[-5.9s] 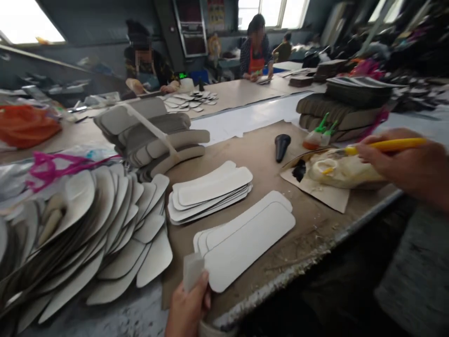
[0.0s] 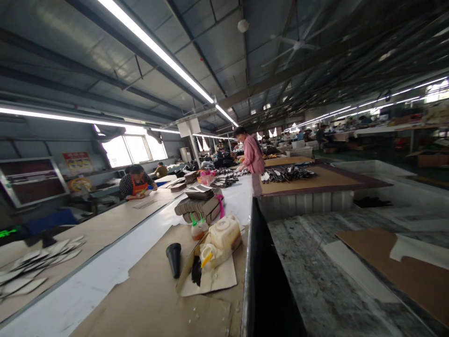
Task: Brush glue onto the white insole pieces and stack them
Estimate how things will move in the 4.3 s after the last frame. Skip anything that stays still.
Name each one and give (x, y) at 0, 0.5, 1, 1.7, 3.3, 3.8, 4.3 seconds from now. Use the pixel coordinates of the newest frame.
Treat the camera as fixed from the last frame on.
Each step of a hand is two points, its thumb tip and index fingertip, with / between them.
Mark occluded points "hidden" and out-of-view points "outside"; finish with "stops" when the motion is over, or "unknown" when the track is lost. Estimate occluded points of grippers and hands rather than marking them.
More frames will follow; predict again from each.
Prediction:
yellow-handled glue brush: hidden hidden outside outside outside (189, 334) outside

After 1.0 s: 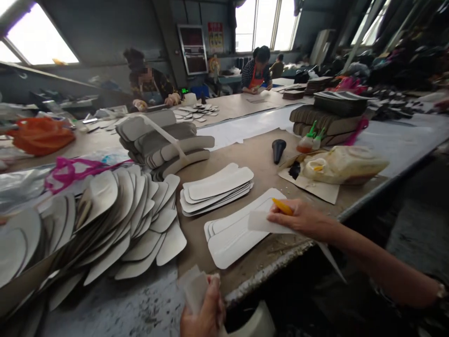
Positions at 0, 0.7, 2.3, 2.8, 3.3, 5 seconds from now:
yellow-handled glue brush: (283, 207) (229, 229) (279, 201) (296, 195) (311, 218) (295, 172)
bundle of thin white fabric strips: hidden (210, 285) hidden hidden (195, 271) hidden
white insole piece: (246, 236) (246, 236) (246, 236) (246, 236) (252, 247) (221, 188)
thin white fabric strip: (295, 229) (233, 242) (247, 232) (248, 236) (251, 245) (221, 187)
right hand: (268, 216)/(277, 221) (227, 239)/(231, 239) (272, 206)/(277, 201) (284, 196)/(292, 202) (292, 207)/(299, 215) (279, 176)/(288, 180)

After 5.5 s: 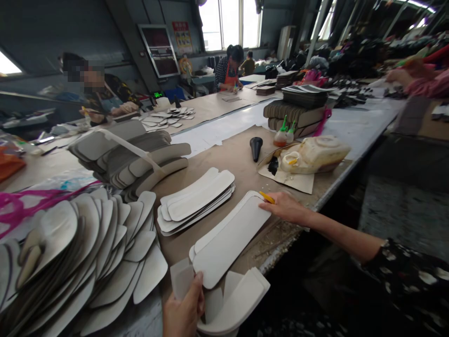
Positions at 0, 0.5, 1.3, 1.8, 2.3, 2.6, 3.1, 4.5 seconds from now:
yellow-handled glue brush: (269, 198) (272, 195) (225, 242) (269, 211) (261, 241) (232, 261) (236, 243) (277, 217)
bundle of thin white fabric strips: (217, 309) (222, 317) (217, 319) (223, 315) (223, 314) (223, 325) (216, 329) hidden
left hand: (204, 269)/(200, 286) (206, 267)/(205, 287) (205, 268)/(208, 289) stops
right hand: (260, 204)/(264, 209) (261, 187)/(254, 198) (216, 235)/(222, 238) (260, 208)/(260, 210) (247, 239)/(244, 236) (223, 258)/(225, 261) (219, 241)/(226, 245) (267, 215)/(265, 219)

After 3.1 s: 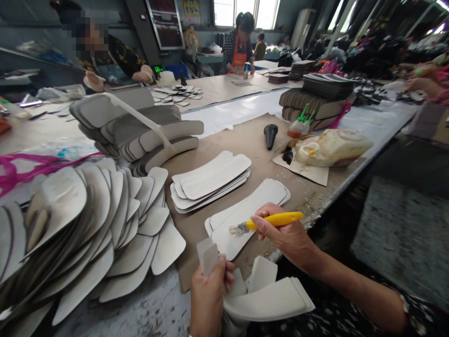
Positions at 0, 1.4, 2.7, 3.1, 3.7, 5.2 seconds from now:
yellow-handled glue brush: (267, 223) (308, 201) hidden (296, 240) (310, 215) (234, 225)
bundle of thin white fabric strips: (242, 301) hidden hidden hidden (288, 306) (229, 284)
thin white fabric strip: hidden hidden hidden (275, 254) (301, 254) (251, 232)
right hand: (250, 220)/(254, 225) (297, 198)/(295, 203) unknown

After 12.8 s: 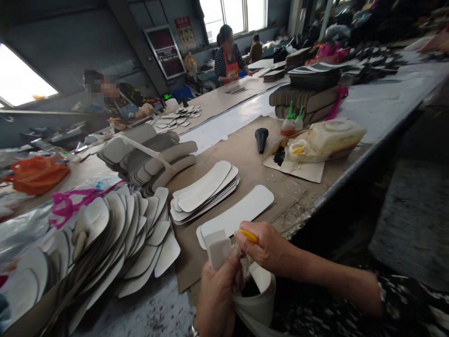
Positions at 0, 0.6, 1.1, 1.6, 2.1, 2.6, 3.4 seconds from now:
yellow-handled glue brush: (249, 237) (288, 238) (294, 231) (297, 230) (268, 246) (274, 246) (288, 226)
bundle of thin white fabric strips: (237, 286) (248, 289) (239, 287) (250, 283) (249, 285) (247, 292) (244, 296)
left hand: (239, 246)/(238, 257) (250, 251)/(251, 249) (233, 247)/(239, 254) (249, 244)/(249, 253) (255, 253)/(252, 262) (246, 253)/(254, 264) (245, 259)/(250, 262)
right hand: (239, 235)/(250, 243) (261, 219)/(273, 238) (268, 223)/(271, 229) (270, 232)/(260, 221) (247, 243)/(256, 252) (255, 241)/(261, 249) (271, 223)/(277, 238)

